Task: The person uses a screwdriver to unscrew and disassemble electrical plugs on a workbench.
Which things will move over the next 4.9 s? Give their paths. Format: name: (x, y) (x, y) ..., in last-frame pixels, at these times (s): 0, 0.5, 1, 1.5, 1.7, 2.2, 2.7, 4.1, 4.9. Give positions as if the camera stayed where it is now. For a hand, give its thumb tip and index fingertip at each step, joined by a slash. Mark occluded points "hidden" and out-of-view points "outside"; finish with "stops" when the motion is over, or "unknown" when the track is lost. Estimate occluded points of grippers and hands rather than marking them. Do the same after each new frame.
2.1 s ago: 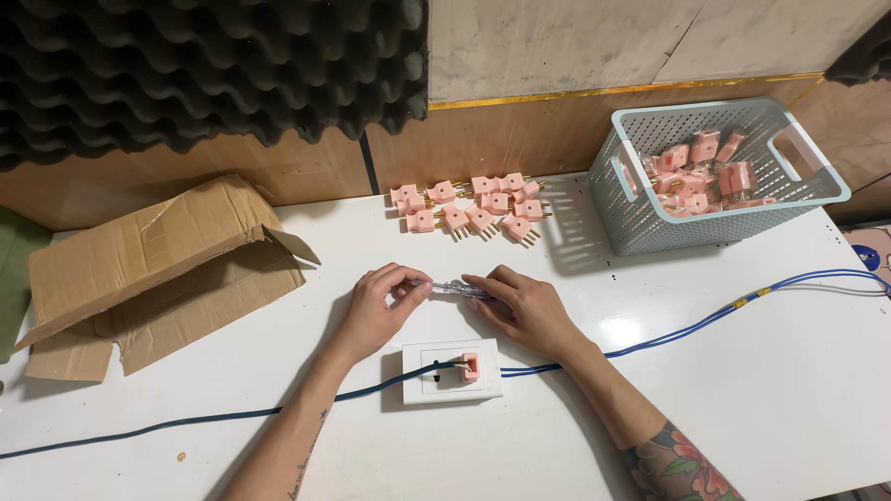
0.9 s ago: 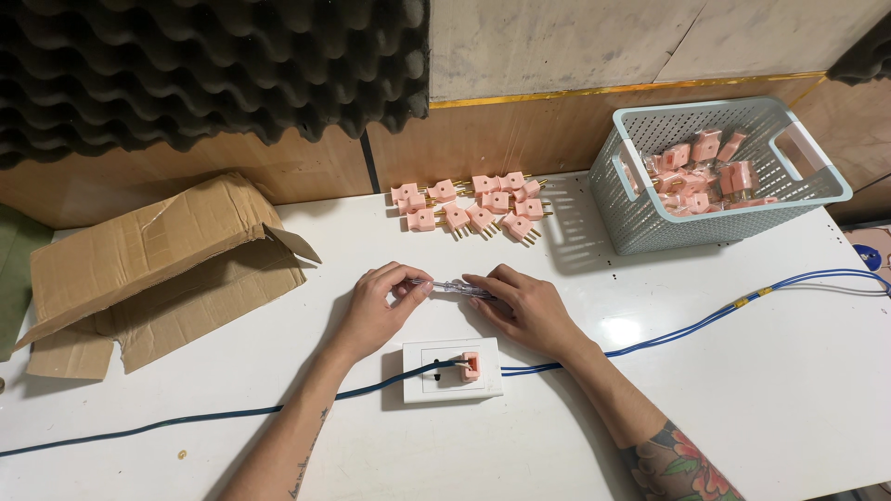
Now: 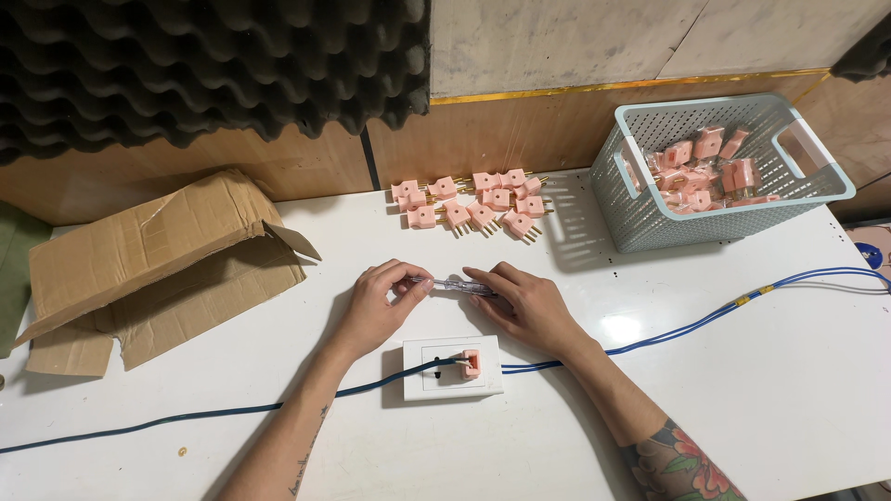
pink plug on dark blue cord: (471, 363) (471, 363) (471, 363) (471, 363) (471, 363) (471, 363) (471, 357) (409, 336) (427, 337)
white socket box with blue wire: (451, 369) (451, 369) (451, 369) (451, 369) (451, 369) (450, 367) (451, 364) (456, 370) (569, 269)
left hand: (430, 283)/(432, 278) (430, 284)/(432, 279) (430, 283)/(432, 279) (430, 284)/(430, 280) (427, 284)/(423, 262) (441, 404)/(436, 341) (439, 409)/(431, 348) (368, 344)/(390, 326) (380, 340)/(405, 336)
right hand: (476, 299)/(469, 272) (476, 299)/(469, 274) (475, 299)/(468, 274) (477, 299)/(469, 277) (482, 293)/(473, 274) (480, 305)/(476, 280) (462, 385)/(463, 347) (451, 413)/(452, 335) (547, 286)/(568, 243)

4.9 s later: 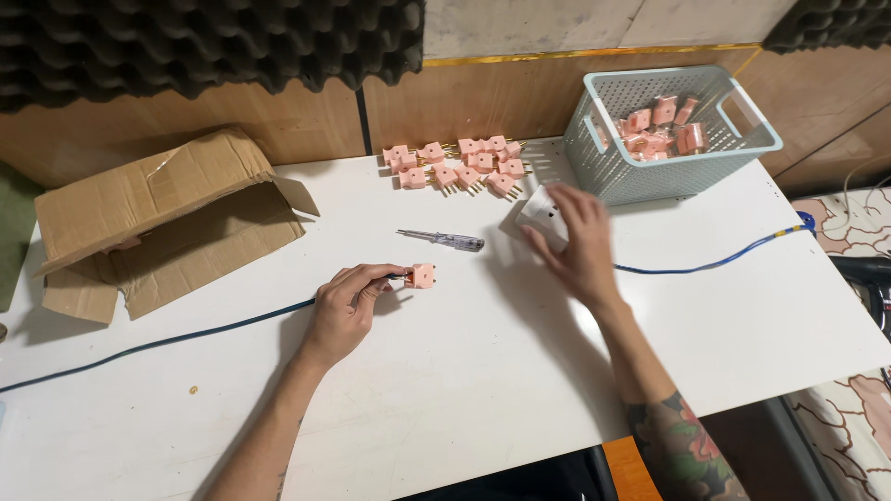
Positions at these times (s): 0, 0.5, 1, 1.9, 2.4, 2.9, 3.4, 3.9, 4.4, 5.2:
clear-handled tester screwdriver: (444, 239) (444, 239) (444, 239) (483, 259) (468, 269) (454, 278) (439, 274) (444, 273) (446, 281) (454, 278)
pink plug on dark blue cord: (422, 276) (431, 275) (432, 277) (442, 298) (440, 298) (441, 298) (438, 299) (441, 299) (439, 299) (440, 286)
left hand: (379, 277)/(402, 273) (406, 292)/(409, 270) (429, 289)/(429, 266) (446, 304)/(436, 289) (447, 306)/(438, 283) (449, 308)/(437, 289) (447, 310)/(438, 292) (448, 309)/(439, 288) (446, 310)/(440, 296) (439, 300)/(437, 284)
right hand: (527, 229)/(544, 189) (437, 287)/(435, 270) (459, 251)/(459, 224) (471, 266)/(475, 249) (458, 275)/(458, 260) (443, 286)/(444, 261) (443, 262)/(428, 259) (452, 269)/(436, 252) (439, 290)/(438, 262) (456, 285)/(457, 257)

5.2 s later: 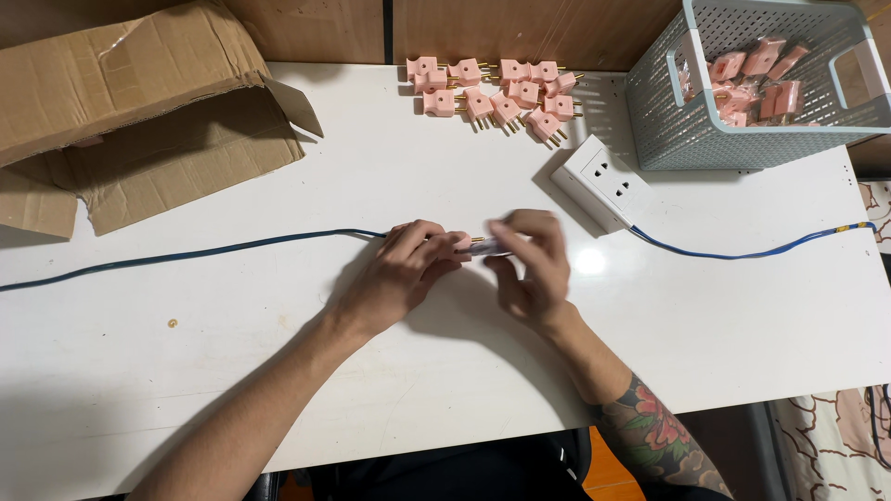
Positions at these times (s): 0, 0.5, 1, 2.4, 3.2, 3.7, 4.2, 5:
clear-handled tester screwdriver: (483, 249) (504, 179) (491, 228) (438, 231) (506, 237) (413, 304) (463, 281) (539, 189)
pink plug on dark blue cord: (459, 246) (447, 252) (410, 214) (396, 207) (450, 244) (450, 244) (451, 237) (453, 258)
left hand: (457, 263)/(457, 246) (443, 243)/(446, 229) (374, 201)/(387, 192) (365, 198)/(370, 193) (435, 263)/(439, 216) (426, 268)/(439, 218) (443, 255)/(452, 227) (446, 250)/(443, 238)
right hand: (485, 257)/(492, 225) (514, 183)/(526, 164) (511, 222)/(510, 210) (453, 242)/(451, 232) (494, 245)/(493, 231) (408, 318)/(394, 315) (474, 289)/(449, 278) (530, 191)/(532, 172)

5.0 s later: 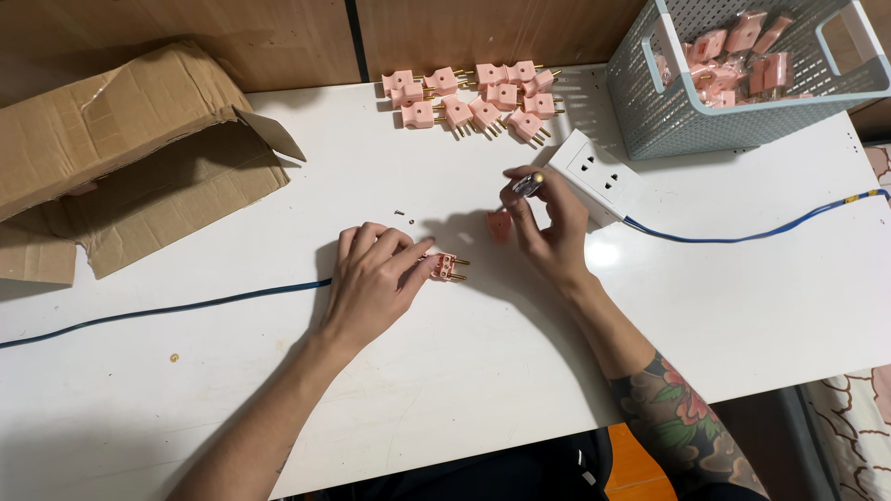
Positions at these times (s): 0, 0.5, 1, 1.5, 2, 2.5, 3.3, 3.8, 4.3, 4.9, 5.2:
clear-handled tester screwdriver: (521, 189) (486, 228) (471, 241) (471, 248) (461, 264) (464, 258) (460, 263) (462, 259) (486, 220) (468, 247) (466, 251)
left hand: (435, 259)/(431, 248) (455, 287)/(439, 265) (462, 287)/(439, 273) (459, 285)/(437, 274) (456, 286)/(435, 276) (454, 286)/(441, 278) (452, 284)/(449, 265) (452, 284)/(448, 265) (395, 241)/(384, 221) (454, 294)/(433, 268) (457, 294)/(431, 270)
right hand: (512, 192)/(511, 173) (477, 236)/(493, 186) (460, 254)/(464, 213) (459, 260)/(477, 224) (449, 271)/(452, 248) (462, 260)/(454, 236) (462, 266)/(454, 247) (459, 269)/(452, 231) (504, 224)/(515, 200) (468, 247)/(481, 219) (465, 251)/(478, 225)

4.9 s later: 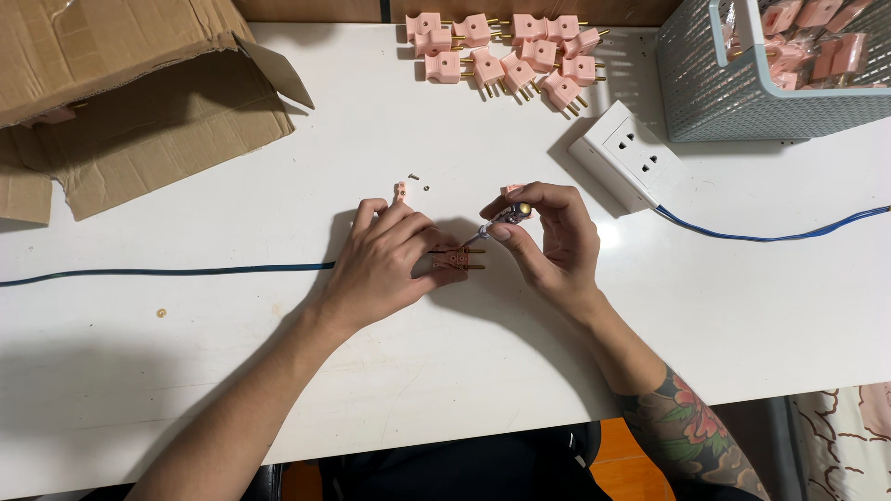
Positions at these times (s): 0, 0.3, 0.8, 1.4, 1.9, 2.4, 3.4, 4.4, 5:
clear-handled tester screwdriver: (493, 225) (491, 229) (486, 236) (483, 237) (483, 237) (483, 235) (489, 226) (487, 246) (481, 254)
right hand: (493, 225)/(512, 196) (489, 230)/(508, 202) (492, 230)/(481, 212) (488, 242)/(480, 216) (488, 242)/(482, 215) (502, 232)/(483, 205) (505, 220)/(497, 177) (492, 246)/(488, 226) (494, 251)/(479, 245)

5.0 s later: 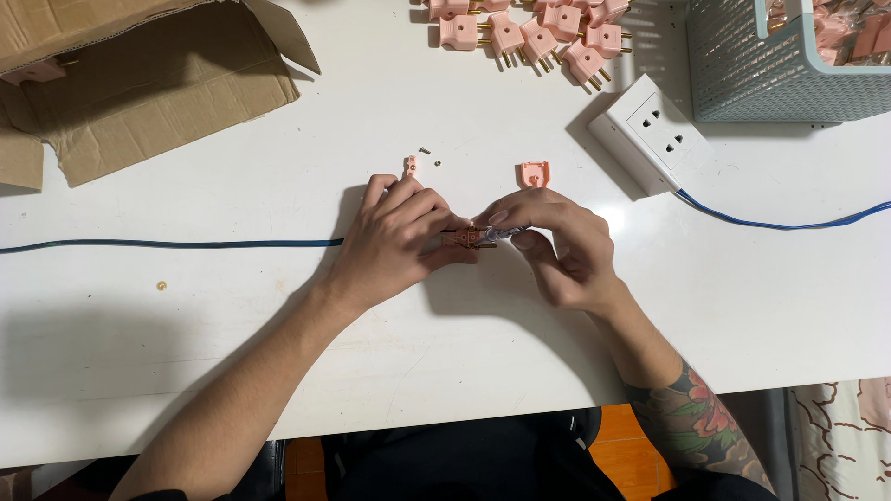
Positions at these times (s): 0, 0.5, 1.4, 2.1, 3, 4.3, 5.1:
clear-handled tester screwdriver: (497, 234) (503, 227) (507, 220) (505, 226) (512, 209) stops
right hand: (510, 231)/(496, 224) (517, 226)/(494, 200) (532, 218)/(506, 190) (512, 229)/(498, 198) (528, 206)/(524, 186) (532, 208)/(520, 161) (525, 205)/(507, 171)

